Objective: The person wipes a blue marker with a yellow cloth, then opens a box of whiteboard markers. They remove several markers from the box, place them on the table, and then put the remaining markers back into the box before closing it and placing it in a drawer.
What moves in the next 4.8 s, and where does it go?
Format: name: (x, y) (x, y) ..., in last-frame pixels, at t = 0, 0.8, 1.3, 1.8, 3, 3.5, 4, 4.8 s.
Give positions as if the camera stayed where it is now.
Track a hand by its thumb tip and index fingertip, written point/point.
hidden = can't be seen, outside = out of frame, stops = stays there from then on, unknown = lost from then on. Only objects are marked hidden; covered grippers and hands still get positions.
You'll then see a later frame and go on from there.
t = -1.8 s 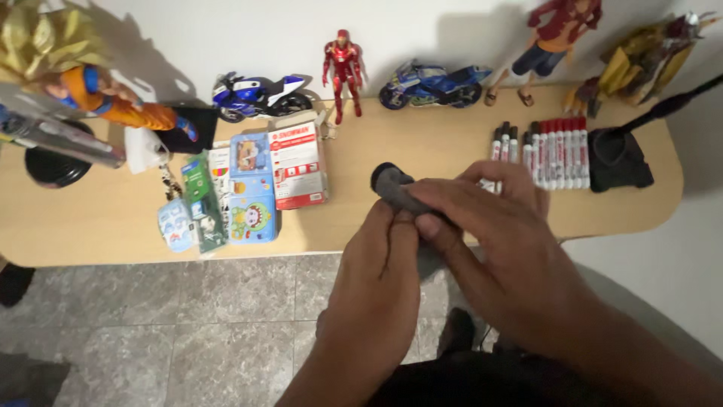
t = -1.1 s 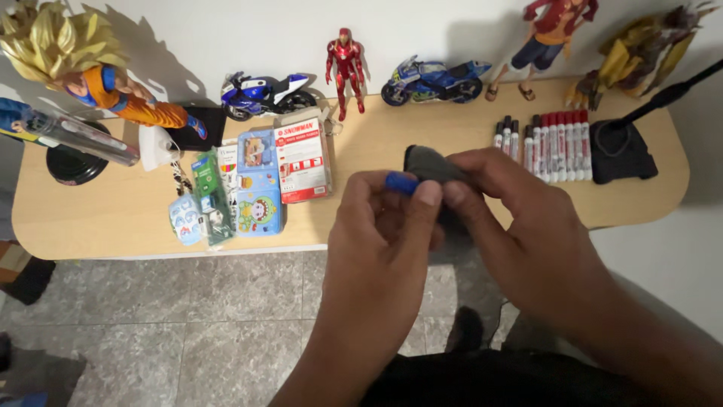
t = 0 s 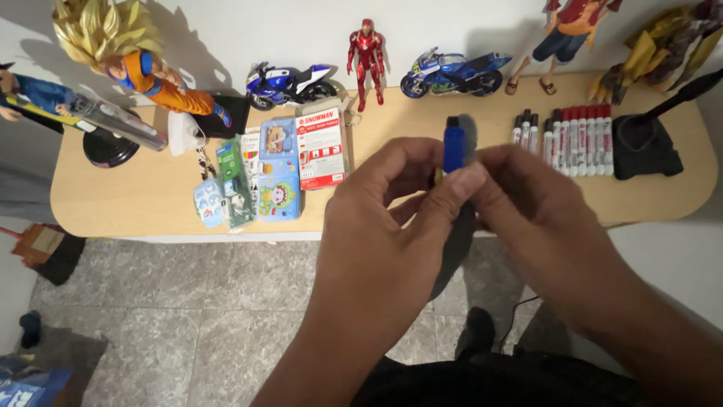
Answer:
white marker with blue cap: (454, 164) (475, 202) (409, 194) (372, 168) (401, 167) (429, 167) (424, 164) (461, 152)
yellow and grey cloth: (458, 232) (464, 231) (464, 203) (456, 211) (455, 234) (459, 241) (465, 255) (473, 257)
left hand: (468, 176)/(459, 168) (474, 161)/(482, 162) (456, 178)/(435, 195) (410, 136)/(398, 156) (383, 145)/(373, 140) (409, 136)/(414, 142) (449, 162)/(442, 177) (451, 163)/(457, 136)
right hand: (474, 180)/(458, 181) (504, 151)/(490, 152) (479, 172)/(460, 155) (454, 208)/(463, 220) (465, 211)/(461, 225) (461, 195)/(454, 203) (460, 202)/(461, 222) (473, 181)/(443, 176)

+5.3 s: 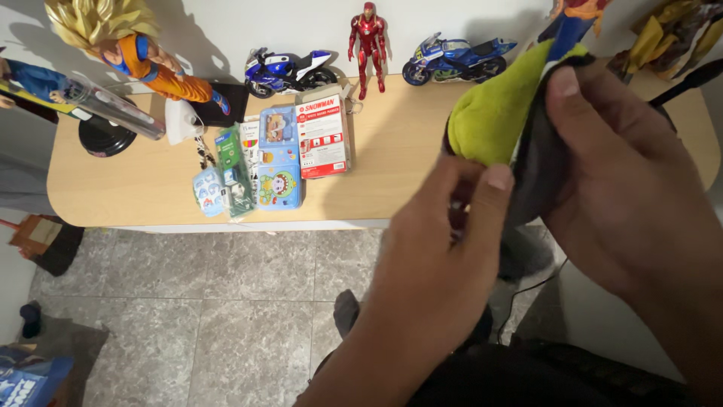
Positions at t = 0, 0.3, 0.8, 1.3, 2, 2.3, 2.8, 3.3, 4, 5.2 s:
white marker with blue cap: (533, 107) (515, 117) (496, 125) (467, 138) (499, 178) (522, 175) (485, 190) (434, 133) (407, 167) (329, 163)
yellow and grey cloth: (514, 136) (498, 128) (513, 127) (463, 155) (484, 171) (506, 151) (470, 165) (433, 175) (430, 228) (414, 228)
left hand: (503, 175)/(492, 190) (497, 171)/(497, 191) (477, 169)/(480, 170) (465, 184)/(476, 222) (514, 223)/(497, 246) (511, 203)/(524, 225) (507, 232)/(490, 218) (473, 215)/(451, 234) (398, 144)/(409, 152) (305, 149)/(315, 166)
right hand: (570, 79)/(524, 77) (560, 82)/(512, 67) (566, 57)/(518, 63) (495, 105)/(461, 142) (520, 118)/(494, 134) (556, 95)/(520, 111) (502, 138)/(474, 153) (444, 148)/(430, 175) (414, 154)/(407, 190) (404, 201)/(394, 184)

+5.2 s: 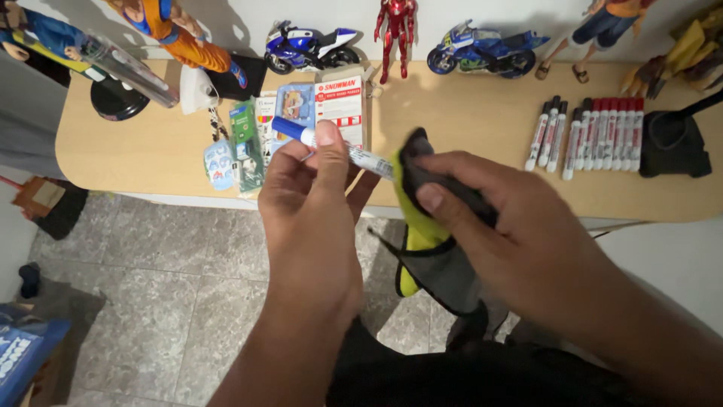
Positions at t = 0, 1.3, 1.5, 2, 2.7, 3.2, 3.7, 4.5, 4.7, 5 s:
white marker with blue cap: (348, 150) (394, 161) (416, 135) (410, 141) (438, 191) (524, 184) (607, 118) (512, 143) (486, 104) (457, 95)
yellow and grey cloth: (432, 226) (452, 260) (456, 260) (465, 180) (453, 137) (539, 156) (606, 126) (514, 146) (462, 165) (444, 160)
left hand: (325, 133)/(333, 153) (382, 134)/(373, 159) (407, 121)/(429, 127) (395, 127)/(408, 102) (423, 152)/(449, 147) (516, 183)/(511, 174) (588, 186)/(576, 185) (484, 195)/(510, 232) (443, 172)/(472, 215) (440, 180)/(443, 215)
right hand: (425, 197)/(413, 178) (434, 192)/(461, 206) (472, 154)/(468, 197) (462, 169)/(449, 130) (445, 149)/(428, 135) (562, 115)/(523, 106) (665, 62)/(613, 61) (533, 135)/(481, 164) (507, 126)/(458, 142) (464, 138)/(433, 168)

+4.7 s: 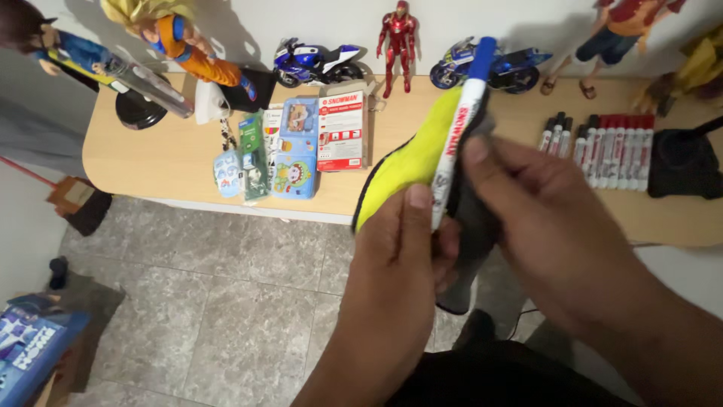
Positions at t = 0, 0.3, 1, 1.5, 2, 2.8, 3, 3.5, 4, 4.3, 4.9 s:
white marker with blue cap: (459, 131) (434, 122) (428, 196) (420, 173) (413, 139) (456, 170) (463, 173) (485, 172) (487, 215) (503, 186) (447, 193)
yellow and grey cloth: (441, 187) (420, 182) (449, 256) (449, 246) (447, 238) (471, 175) (486, 174) (486, 154) (543, 209) (535, 207) (474, 215)
left hand: (419, 193)/(447, 234) (417, 200)/(423, 234) (412, 160)/(389, 164) (405, 149)/(403, 134) (408, 149)/(431, 138) (455, 190)/(461, 148) (466, 193)/(463, 148) (468, 180)/(490, 149) (503, 212)/(490, 195) (502, 207)/(493, 213) (449, 204)/(462, 217)
right hand: (481, 151)/(438, 165) (436, 162)/(411, 188) (468, 189)/(438, 217) (458, 215)/(441, 219) (430, 215)/(430, 215) (471, 149)/(467, 129) (511, 112)/(476, 128) (552, 98)/(500, 94) (524, 147)/(537, 146) (558, 124)/(537, 128) (469, 164)/(446, 179)

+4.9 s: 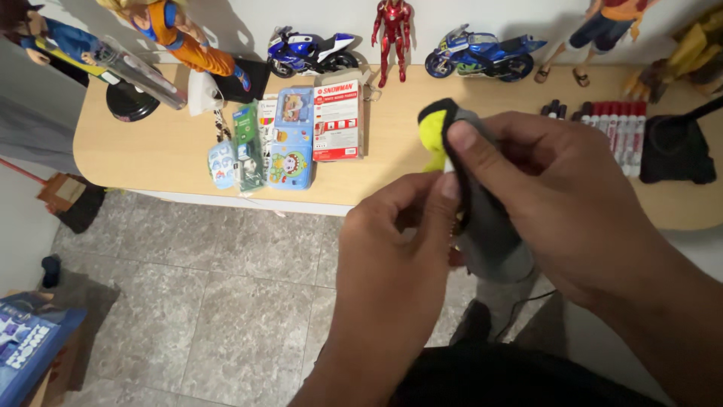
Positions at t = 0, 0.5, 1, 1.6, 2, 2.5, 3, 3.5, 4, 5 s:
white marker with blue cap: (450, 170) (460, 160) (435, 172) (455, 165) (451, 168) (451, 133) (474, 154) (423, 107) (412, 124) (443, 141)
yellow and grey cloth: (477, 192) (498, 213) (454, 224) (480, 241) (460, 237) (482, 224) (497, 244) (465, 182) (454, 181) (486, 241)
left hand: (452, 180)/(465, 195) (461, 175)/(458, 147) (427, 142)/(416, 129) (441, 142)/(448, 137) (460, 134)/(467, 128) (467, 131)/(464, 113) (469, 129)/(471, 124) (440, 99)/(443, 100) (400, 106)/(385, 112) (431, 134)/(428, 118)
right hand: (472, 139)/(448, 157) (487, 133)/(472, 144) (450, 176)/(432, 167) (481, 170)/(446, 201) (466, 202)/(449, 192) (477, 189)/(460, 171) (522, 169)/(489, 204) (472, 171)/(472, 134) (468, 184)/(464, 131) (495, 165)/(491, 201)

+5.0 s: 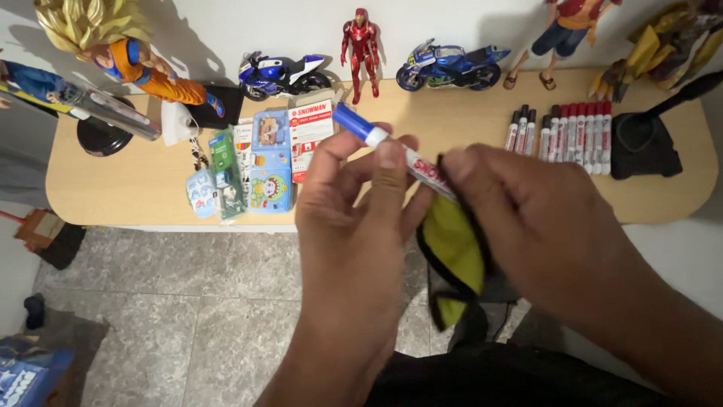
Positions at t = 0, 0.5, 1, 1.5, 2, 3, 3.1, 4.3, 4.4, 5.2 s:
white marker with blue cap: (404, 157) (446, 159) (399, 153) (403, 154) (378, 154) (347, 98) (402, 227) (383, 186) (394, 184) (390, 161)
yellow and grey cloth: (458, 249) (470, 241) (443, 244) (439, 230) (435, 249) (400, 199) (402, 195) (388, 168) (399, 175) (431, 198)
left hand: (392, 152)/(390, 135) (438, 155)/(449, 124) (378, 133)/(395, 116) (396, 154)/(403, 132) (364, 150)/(367, 134) (374, 163)/(410, 177) (376, 158)/(414, 179) (402, 188)/(407, 148) (412, 184)/(398, 141) (397, 156)/(403, 114)
right hand: (459, 175)/(460, 208) (480, 141)/(436, 177) (440, 191)/(415, 182) (427, 196)/(406, 178) (435, 203)/(410, 187) (394, 173)/(373, 158) (391, 149)/(361, 132) (386, 152)/(354, 101) (396, 142)/(364, 92) (419, 144)/(405, 95)

